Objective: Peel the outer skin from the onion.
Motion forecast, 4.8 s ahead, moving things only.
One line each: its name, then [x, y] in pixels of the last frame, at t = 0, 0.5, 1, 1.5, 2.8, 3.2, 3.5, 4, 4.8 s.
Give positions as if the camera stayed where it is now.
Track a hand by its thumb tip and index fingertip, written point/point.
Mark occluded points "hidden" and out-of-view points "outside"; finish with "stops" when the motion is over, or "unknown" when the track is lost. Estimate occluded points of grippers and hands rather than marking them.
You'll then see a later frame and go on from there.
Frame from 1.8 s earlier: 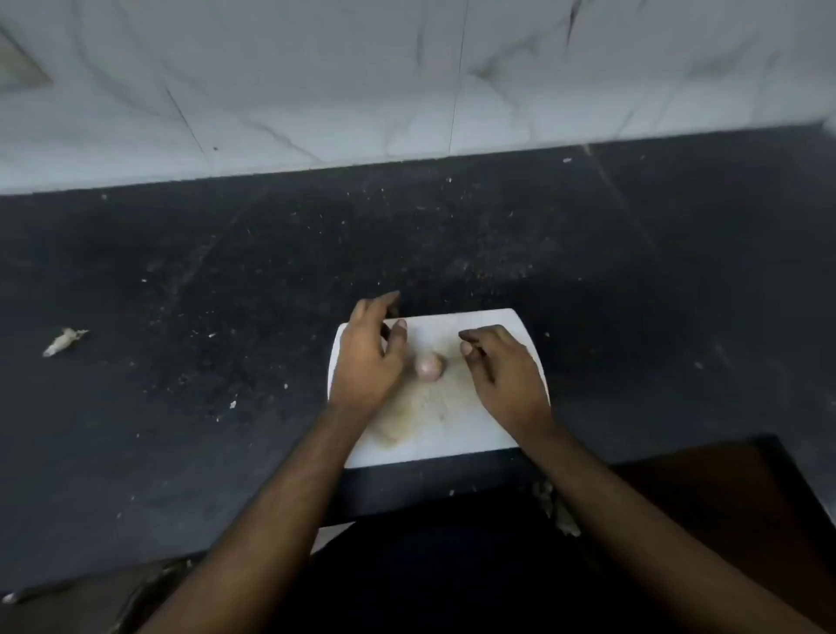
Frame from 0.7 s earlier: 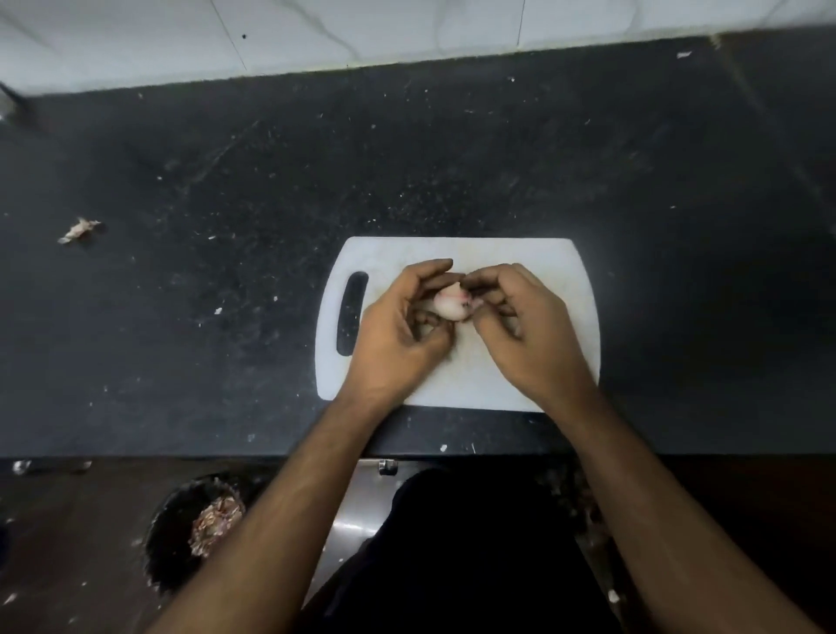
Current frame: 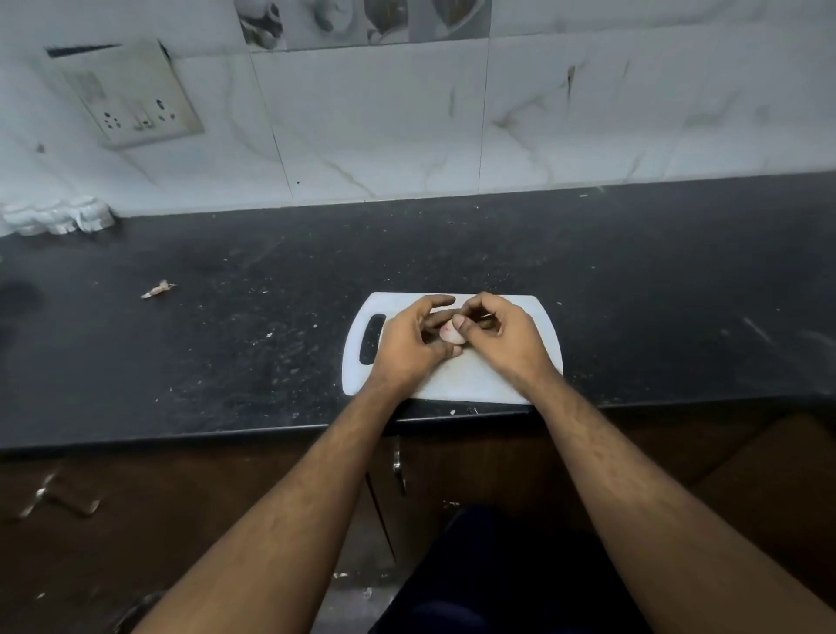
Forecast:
left hand: [456, 354]/[450, 304] [464, 350]/[460, 321] [467, 344]/[450, 320] [459, 342]/[445, 315] [461, 350]/[446, 330] [461, 349]/[440, 327] stops
right hand: [457, 319]/[459, 319] [465, 314]/[464, 320] [477, 310]/[472, 319] [478, 309]/[467, 302] [460, 332]/[464, 332] [466, 310]/[460, 314] [453, 325]/[461, 328] [472, 306]/[470, 315] [456, 326]/[460, 325]

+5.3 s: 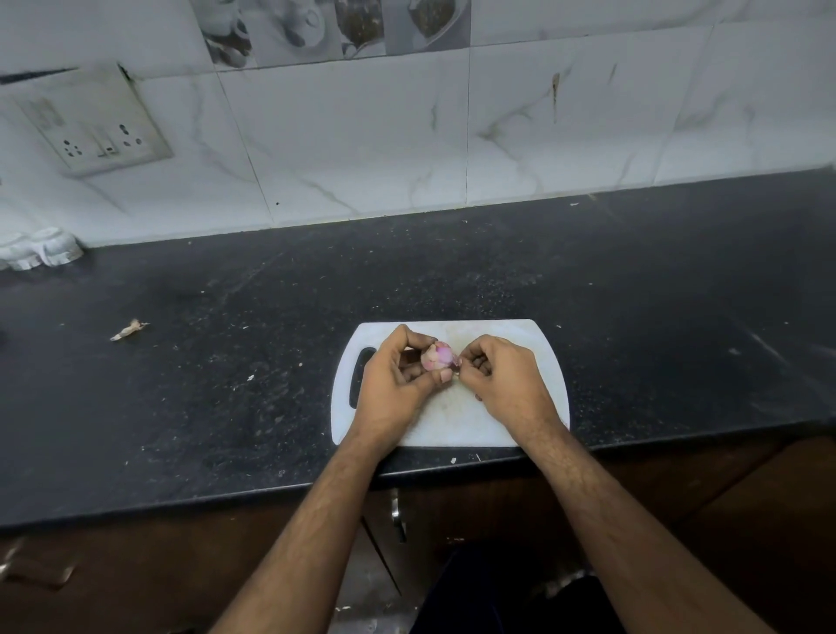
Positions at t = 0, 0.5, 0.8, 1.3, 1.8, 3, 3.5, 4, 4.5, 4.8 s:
left hand: [451, 376]/[432, 351] [448, 369]/[444, 344] [446, 366]/[452, 339] [446, 369]/[455, 340] [444, 366]/[448, 340] [452, 378]/[448, 344] [448, 378]/[444, 344] [442, 363]/[437, 334] [445, 370]/[446, 337] [444, 374]/[447, 340]
right hand: [460, 363]/[464, 363] [467, 342]/[459, 336] [463, 352]/[458, 350] [464, 353]/[462, 349] [450, 348]/[455, 345] [459, 349]/[466, 358] [463, 350]/[469, 356] [482, 341]/[470, 324] [462, 350]/[460, 350] [462, 355]/[461, 356]

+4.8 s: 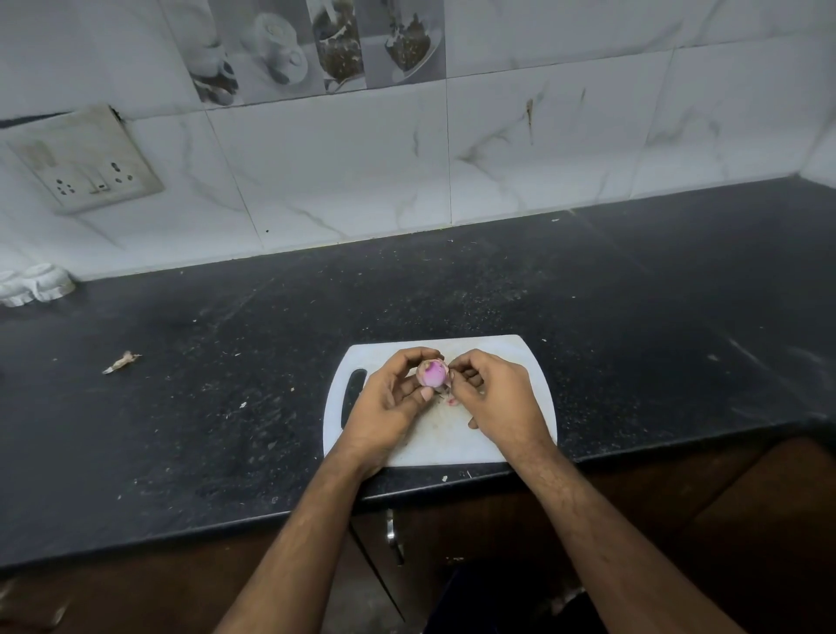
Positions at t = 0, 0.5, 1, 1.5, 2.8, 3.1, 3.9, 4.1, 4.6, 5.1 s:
small red onion: [432, 374] [433, 378] [426, 374] [415, 363] [422, 377] [423, 379] [426, 380] [424, 377] [422, 378] [417, 369]
left hand: [433, 392]/[434, 359] [449, 398]/[437, 365] [431, 380]/[420, 359] [408, 365]/[412, 349] [431, 381]/[434, 357] [435, 379]/[436, 357] [433, 383]/[436, 359] [431, 379]/[431, 356] [430, 383]/[433, 358] [413, 370]/[423, 353]
right hand: [450, 373]/[449, 373] [444, 369]/[455, 377] [451, 363]/[455, 371] [455, 374]/[455, 379] [442, 376]/[436, 372] [446, 374]/[441, 371] [440, 378]/[440, 374] [448, 373]/[444, 369] [436, 378]/[441, 372] [436, 393]/[442, 398]

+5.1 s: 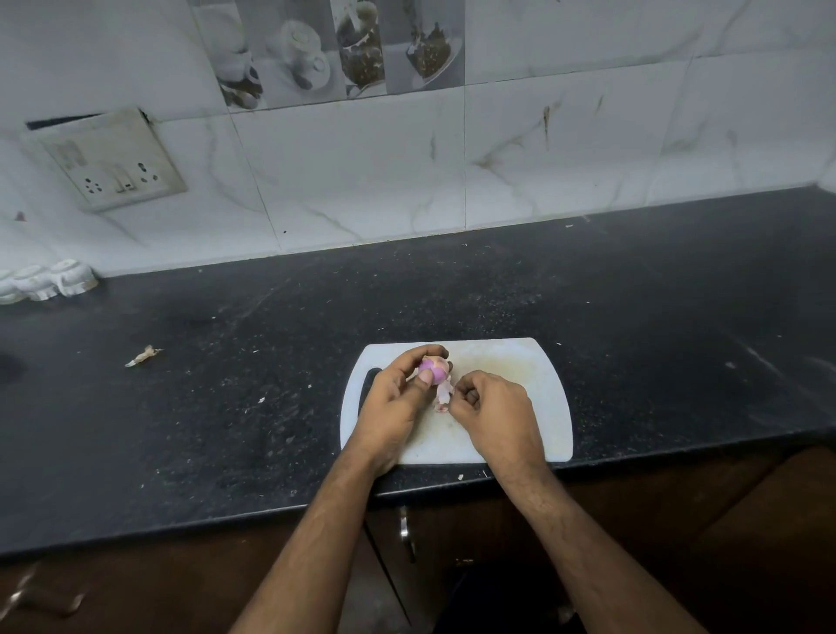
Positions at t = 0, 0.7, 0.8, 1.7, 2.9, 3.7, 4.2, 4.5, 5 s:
small red onion: [434, 369] [439, 377] [440, 378] [445, 382] [444, 381] [443, 382] [431, 368] [440, 375] [438, 373]
left hand: [430, 369]/[440, 353] [445, 380]/[448, 360] [444, 380]/[450, 360] [448, 381]/[448, 353] [446, 382]/[450, 363] [447, 385]/[442, 362] [420, 367]/[429, 354] [440, 378]/[437, 363] [430, 369]/[433, 358]
right hand: [452, 393]/[458, 398] [456, 376]/[456, 370] [456, 377]/[456, 370] [456, 378]/[458, 373] [462, 370]/[466, 384] [459, 366]/[468, 382] [463, 386]/[468, 396] [470, 363]/[464, 379] [471, 372]/[474, 397]

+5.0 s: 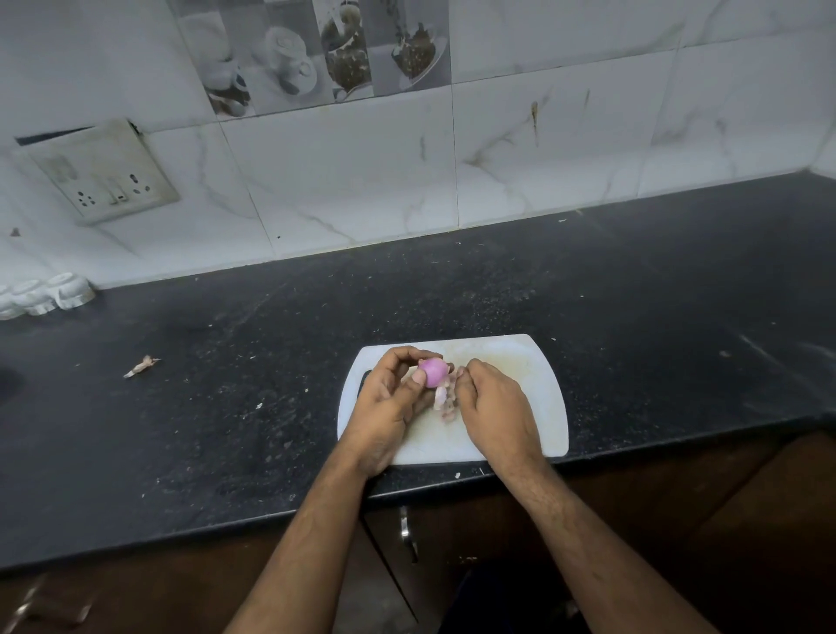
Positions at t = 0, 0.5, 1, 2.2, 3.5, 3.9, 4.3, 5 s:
left hand: [424, 370]/[427, 358] [419, 369]/[429, 357] [434, 373]/[432, 361] [443, 387]/[435, 364] [440, 380]/[441, 365] [444, 383]/[448, 363] [454, 392]/[444, 353] [439, 384]/[434, 360]
right hand: [465, 371]/[469, 395] [450, 367]/[452, 371] [458, 372]/[443, 369] [448, 383]/[452, 378] [451, 379]/[448, 370] [450, 380]/[455, 376] [446, 384]/[453, 379] [465, 381]/[460, 370]

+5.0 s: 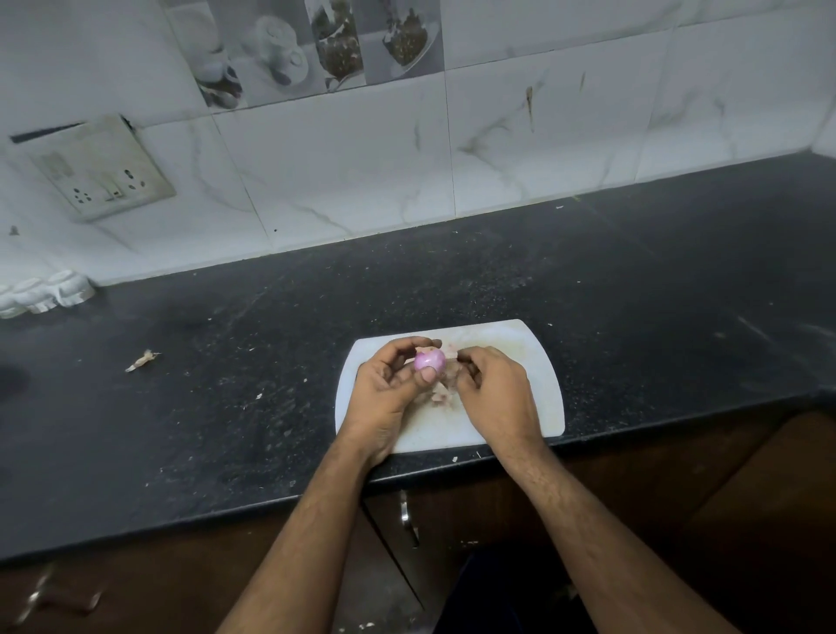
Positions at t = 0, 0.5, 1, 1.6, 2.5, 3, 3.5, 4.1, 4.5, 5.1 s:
small red onion: [430, 361] [431, 366] [430, 366] [430, 365] [416, 350] [431, 356] [423, 363] [430, 370] [433, 372] [425, 358]
left hand: [435, 370]/[430, 347] [442, 384]/[432, 352] [443, 385]/[432, 353] [445, 381]/[429, 353] [412, 351]/[412, 334] [430, 359]/[429, 337] [442, 377]/[428, 350] [449, 390]/[438, 359] [450, 390]/[440, 360] [427, 358]/[425, 344]
right hand: [461, 366]/[457, 356] [441, 362]/[441, 351] [446, 363]/[441, 352] [454, 365]/[448, 363] [448, 373]/[457, 382] [460, 350]/[453, 339] [443, 365]/[441, 360] [444, 366]/[442, 358] [450, 369]/[448, 362] [456, 369]/[460, 370]

